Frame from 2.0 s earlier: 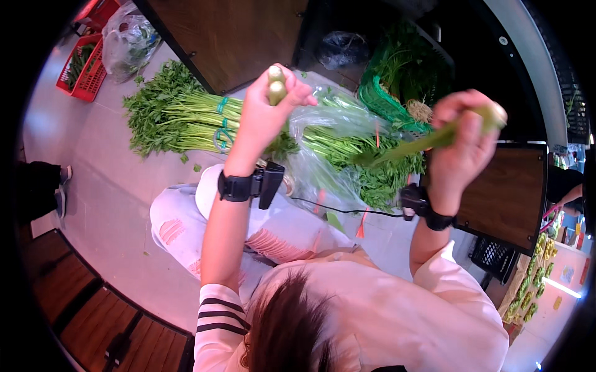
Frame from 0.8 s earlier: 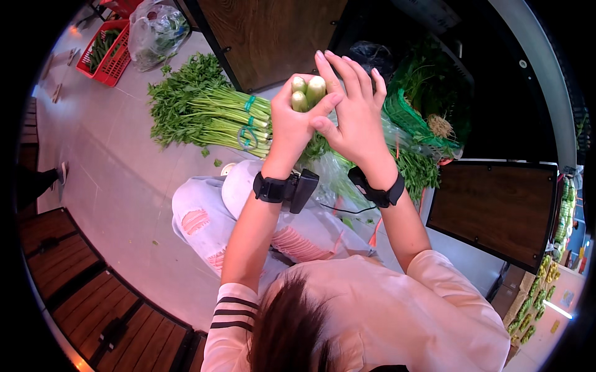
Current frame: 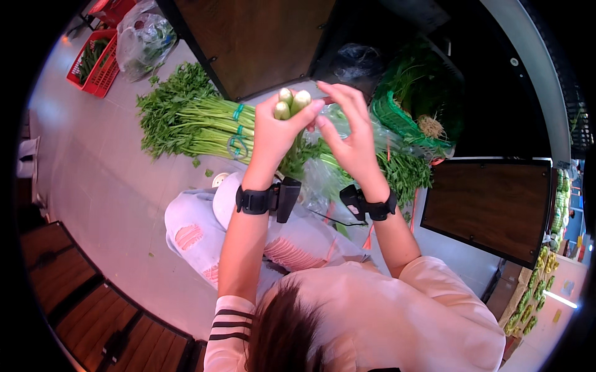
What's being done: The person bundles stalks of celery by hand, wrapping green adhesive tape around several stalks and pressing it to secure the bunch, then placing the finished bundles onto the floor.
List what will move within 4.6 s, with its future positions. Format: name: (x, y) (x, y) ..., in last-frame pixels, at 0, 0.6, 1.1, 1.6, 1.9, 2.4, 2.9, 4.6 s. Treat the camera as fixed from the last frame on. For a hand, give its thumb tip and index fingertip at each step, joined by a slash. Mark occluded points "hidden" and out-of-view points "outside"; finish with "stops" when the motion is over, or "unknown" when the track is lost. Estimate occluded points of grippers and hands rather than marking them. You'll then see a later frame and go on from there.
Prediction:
bunch of celery stalks: (293, 112) (303, 116) (298, 121) (287, 121) (269, 126) (252, 109) (269, 121) (279, 144)
celery stalk: hidden hidden hidden hidden hidden hidden (342, 165) (400, 144)
left hand: (315, 103)/(311, 105) (325, 118)/(320, 103) (319, 122)/(313, 109) (311, 103)/(295, 85) (257, 83)/(251, 91) (219, 81)/(201, 101) (252, 86)/(247, 102) (260, 99)/(258, 107)
right hand: (323, 119)/(322, 88) (305, 133)/(300, 84) (297, 127)/(289, 96) (272, 144)/(278, 111) (283, 150)/(286, 130) (320, 168)/(320, 160) (314, 163)/(318, 156) (408, 109)/(413, 92)

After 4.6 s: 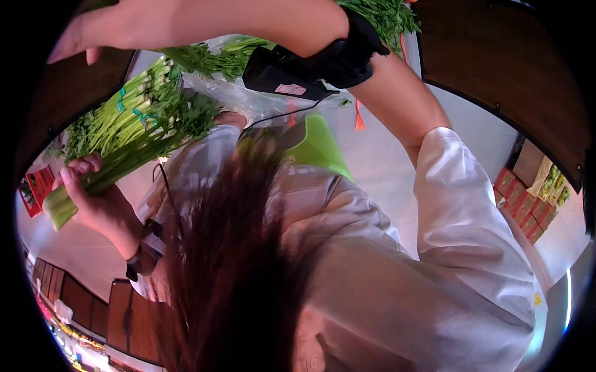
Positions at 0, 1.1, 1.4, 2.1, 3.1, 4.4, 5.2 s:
bunch of celery stalks: (126, 160) (120, 176) (112, 180) (147, 147) (144, 149) (142, 156) (146, 166)
celery stalk: (191, 56) (155, 127) (150, 143) hidden hidden hidden hidden
left hand: (64, 177)/(73, 177) (67, 188)/(73, 188) (72, 183)/(75, 180) (58, 186)/(60, 170) (38, 209)/(43, 185) (40, 269)/(39, 233) unknown

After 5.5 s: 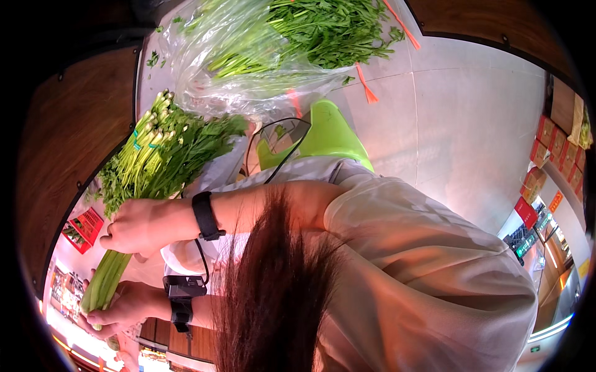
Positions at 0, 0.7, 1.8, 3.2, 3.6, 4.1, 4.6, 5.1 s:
bunch of celery stalks: (156, 186) (154, 176) (107, 243) (104, 206) (103, 215) (101, 216) (97, 238) (88, 228)
celery stalk: hidden hidden hidden (272, 59) (271, 47) (250, 4) (70, 225) (79, 219)
left hand: (88, 310)/(83, 314) (75, 269)/(80, 239) (80, 285)/(67, 271) (70, 254)/(78, 259) (74, 250)/(80, 255) (76, 222)/(76, 229) (97, 252)/(72, 214) (85, 238)/(68, 202)
right hand: (143, 256)/(125, 241) (128, 245)/(104, 227) (145, 213)/(115, 196) (246, 72)/(244, 62) (266, 57)/(266, 43) (236, 19)/(237, 7) (80, 243)/(56, 204) (104, 241)/(60, 208)

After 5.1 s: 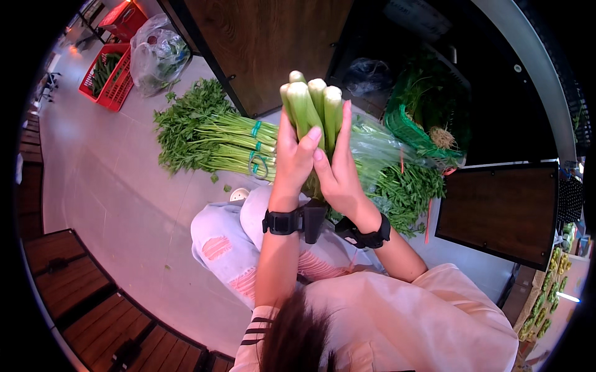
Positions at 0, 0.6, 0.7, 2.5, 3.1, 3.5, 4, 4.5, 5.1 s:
bunch of celery stalks: (311, 126) (314, 131) (315, 131) hidden (177, 286) (203, 263) (230, 265) (235, 228) (225, 261)
right hand: (314, 149)/(349, 103) (329, 164)/(338, 127) (330, 163)/(335, 128) (148, 92)/outside (232, 237)/(185, 241) (282, 276)/(221, 256) (456, 83)/(478, 33) outside unknown

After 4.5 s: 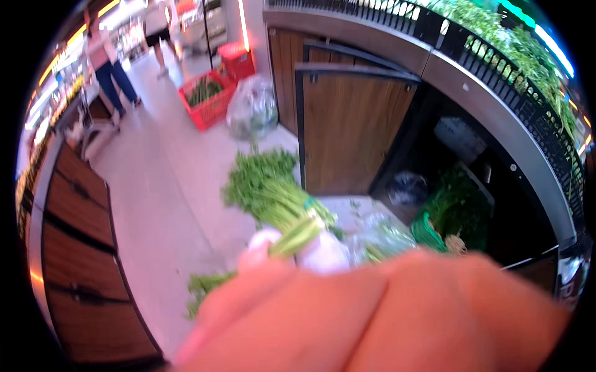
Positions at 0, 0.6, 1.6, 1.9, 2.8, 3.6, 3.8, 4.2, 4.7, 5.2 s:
bunch of celery stalks: (279, 247) (261, 263) (268, 261) (268, 263) (257, 256) (264, 243) (273, 245) stops
roll of green tape: (308, 224) (308, 224) (308, 224) (308, 224) (308, 224) (313, 222) (307, 234) (306, 235) (308, 235) (303, 241)
left hand: (293, 253)/(285, 243) (284, 256)/(275, 241) (292, 255)/(283, 244) (290, 259)/(280, 248) (267, 268)/(258, 255) (278, 253)/(273, 242) (287, 251)/(280, 238) stops
right hand: (349, 329)/(332, 295) outside (461, 239)/(434, 213) (447, 212)/(417, 184) (321, 236)/(316, 231) (317, 220)/(313, 219) (305, 241)/(310, 232) (321, 243)/(310, 235) (328, 249)/(321, 246) (330, 266)/(328, 261)

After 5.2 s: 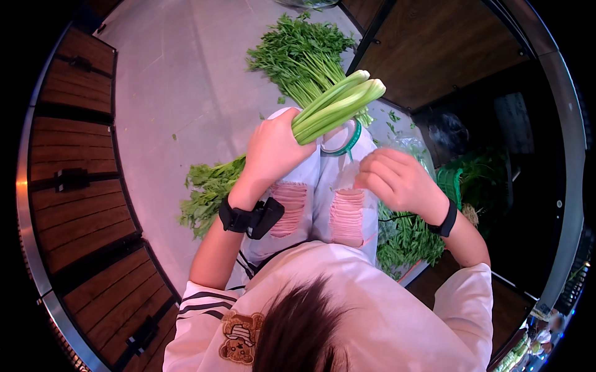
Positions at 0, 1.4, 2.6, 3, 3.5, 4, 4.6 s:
bunch of celery stalks: (298, 130) (299, 132) (277, 166) (320, 158) (340, 162) (331, 159) (315, 180)
roll of green tape: (341, 137) (342, 160) (353, 199) (321, 190) (330, 194) (322, 188) (342, 217)
left hand: (314, 139)/(304, 120) (319, 141)/(312, 128) (338, 193)/(337, 151) (303, 169)/(326, 135) (324, 181)/(325, 144) (317, 176)/(333, 137) (326, 186)/(357, 171)
right hand: (366, 183)/(369, 178) (391, 144)/(399, 140) (365, 141)/(372, 137) (319, 127)/(320, 113) (332, 126)/(332, 117) (338, 135)/(339, 124) (352, 156)/(356, 147)

